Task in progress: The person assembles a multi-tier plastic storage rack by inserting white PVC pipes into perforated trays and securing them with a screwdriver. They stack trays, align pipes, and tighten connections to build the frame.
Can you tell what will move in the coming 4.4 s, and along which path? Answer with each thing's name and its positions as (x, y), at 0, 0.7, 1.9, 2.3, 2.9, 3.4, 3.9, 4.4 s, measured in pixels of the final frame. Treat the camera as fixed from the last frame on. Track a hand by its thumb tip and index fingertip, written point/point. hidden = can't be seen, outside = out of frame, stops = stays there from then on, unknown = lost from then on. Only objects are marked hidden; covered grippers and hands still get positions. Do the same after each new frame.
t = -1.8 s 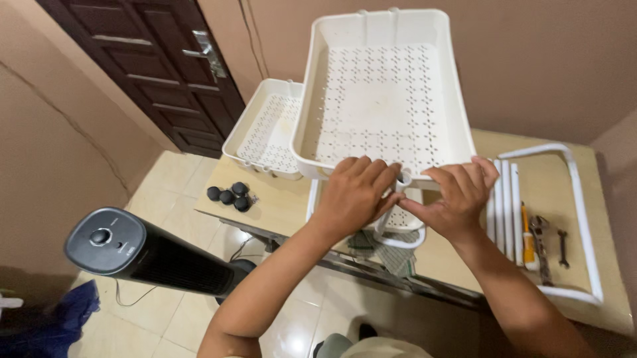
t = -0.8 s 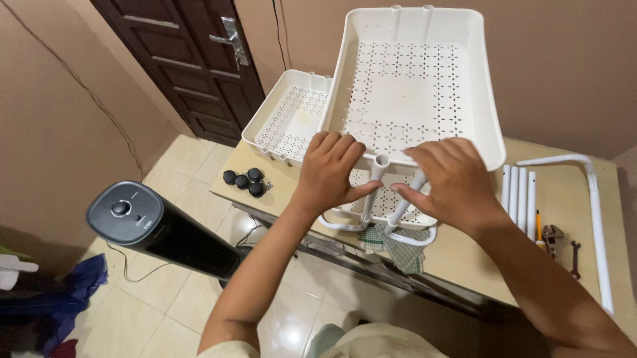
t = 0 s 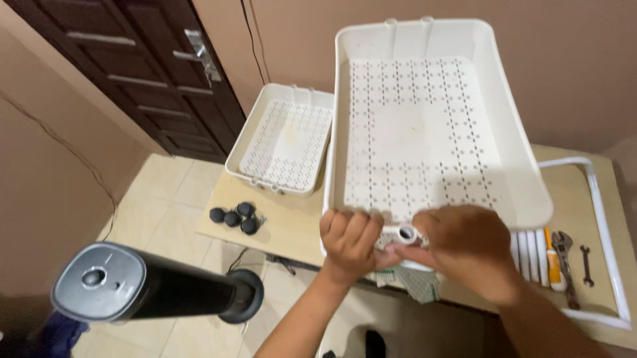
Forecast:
white two-tier tray rack: (418, 147) (418, 154) (419, 159) (419, 159) (421, 171) (428, 172) (434, 169) (431, 163)
left hand: (402, 234)/(375, 217) (401, 241)/(378, 224) (392, 246)/(378, 227) (397, 245)/(376, 226) (421, 247)/(377, 229) (390, 235)/(382, 228) (383, 232)/(372, 228) (379, 229)/(373, 225)
right hand: (391, 255)/(426, 233) (391, 256)/(420, 240) (393, 251)/(420, 247) (391, 251)/(421, 248) (438, 249)/(458, 222) (489, 211)/(506, 241) (509, 225)/(510, 250) (507, 226)/(502, 249)

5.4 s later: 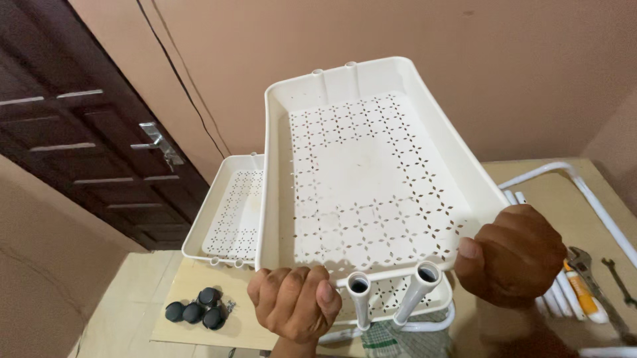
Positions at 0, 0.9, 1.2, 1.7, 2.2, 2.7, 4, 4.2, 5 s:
white two-tier tray rack: (363, 189) (364, 193) (365, 197) (357, 206) (366, 231) (369, 214) (392, 172) (392, 159) (368, 190)
left hand: (321, 276)/(323, 269) (321, 285)/(323, 273) (324, 277)/(326, 272) (333, 284)/(334, 264) (348, 305)/(339, 272) (346, 318)/(335, 286) (284, 184)/(276, 161) (303, 206)/(280, 174) (382, 273)/(323, 248)
right hand: (467, 236)/(480, 259) (478, 239)/(488, 262) (470, 237)/(485, 261) (443, 245)/(455, 259) (433, 296)/(486, 265) (359, 290)/(414, 267) (492, 88)/(472, 75) (473, 77)/(449, 72) (484, 183)/(434, 148)

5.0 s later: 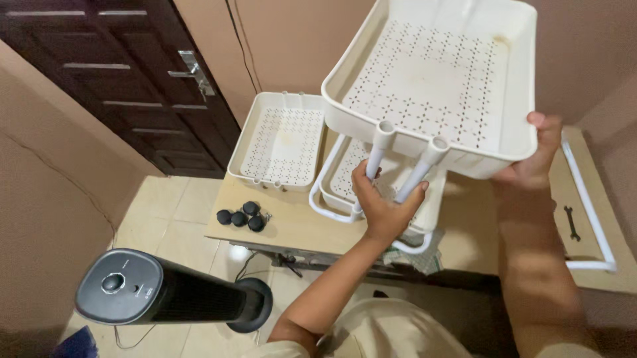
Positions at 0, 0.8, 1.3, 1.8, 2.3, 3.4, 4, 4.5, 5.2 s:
white two-tier tray rack: (423, 114) (430, 133) (430, 127) (441, 123) (444, 114) (432, 122) (430, 119) (429, 118) (433, 122)
left hand: (421, 186)/(373, 162) (436, 215)/(403, 199) (437, 218)/(404, 201) (378, 174)/(354, 152) (386, 155)/(372, 174) (381, 156)/(372, 173) stops
right hand: (530, 113)/(489, 83) (543, 133)/(497, 107) (534, 134)/(491, 118) (526, 164)/(529, 152) (496, 157)/(516, 192) (507, 159)/(505, 191) (508, 166)/(503, 194) (506, 167)/(502, 195) (496, 161)/(503, 189)

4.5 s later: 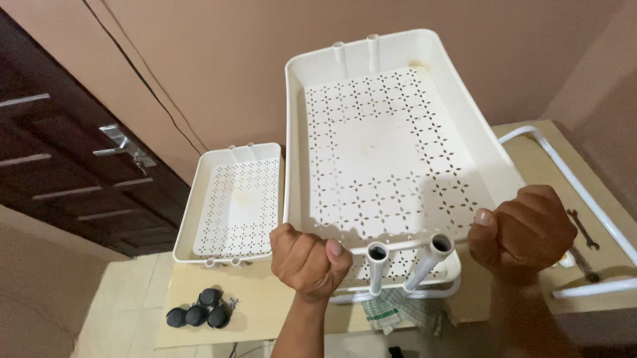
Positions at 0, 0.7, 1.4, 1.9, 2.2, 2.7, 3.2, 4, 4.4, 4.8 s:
white two-tier tray rack: (386, 167) (395, 177) (397, 193) (398, 196) (409, 195) (398, 183) (396, 182) (407, 184) (410, 177) (406, 170)
left hand: (332, 234)/(331, 250) (338, 230)/(333, 251) (352, 236)/(351, 216) (349, 240)/(334, 210) (353, 245)/(334, 217) (300, 213)/(305, 191) (257, 180)/(286, 163) (409, 320)/(364, 285) (378, 303)/(345, 274) (379, 299)/(343, 271)
right hand: (493, 208)/(497, 238) (480, 206)/(497, 236) (508, 218)/(481, 208) (568, 195)/(531, 167) (548, 196)/(536, 157) (500, 211)/(465, 167) (463, 230)/(467, 179) (418, 236)/(458, 200) (382, 227)/(435, 208) (358, 213)/(419, 204)

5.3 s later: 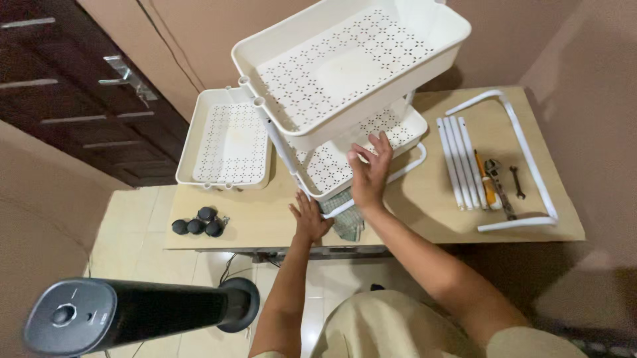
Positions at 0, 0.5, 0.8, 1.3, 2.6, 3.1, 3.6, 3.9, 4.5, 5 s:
white two-tier tray rack: (350, 99) (363, 80) stops
short white pipe: (473, 162) (473, 162) (473, 162) (478, 155) (470, 158) (473, 77) (299, 5) (287, 5) (251, 8) (247, 13)
left hand: (336, 218)/(309, 190) (340, 220)/(311, 189) (339, 212)/(305, 188) (341, 211)/(311, 179) (322, 207)/(288, 188) (266, 149)/(237, 128) (262, 110)/(256, 90) (266, 104)/(263, 90) (267, 103)/(262, 87) (262, 99)/(261, 90)
right hand: (353, 154)/(383, 136) (453, 186)/(468, 177) (457, 181)/(468, 176) (458, 182)/(467, 176) (467, 168)/(468, 163) (463, 87)/(462, 75) (279, 35)/(290, 9) (266, 37)/(281, 7) (240, 64)/(250, 34) (249, 77)/(253, 61)

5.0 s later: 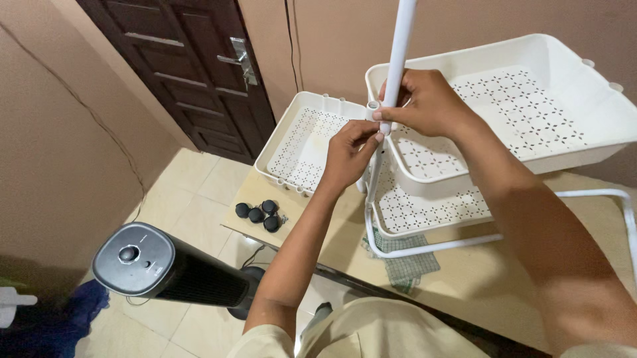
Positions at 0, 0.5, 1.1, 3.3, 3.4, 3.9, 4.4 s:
short white pipe: (398, 55) (399, 56) (397, 58) hidden hidden hidden (382, 115)
left hand: (380, 137)/(381, 127) (381, 135)/(380, 125) (381, 137)/(382, 125) (431, 27)/(424, 37) (430, 27)/(423, 37) (430, 26)/(424, 36) (408, 10)/(401, 24)
right hand: (379, 115)/(387, 100) (377, 124)/(389, 109) (382, 110)/(379, 100) (401, 76)/(383, 92) (402, 75)/(382, 91) (398, 74)/(382, 89) (386, 84)/(381, 85)

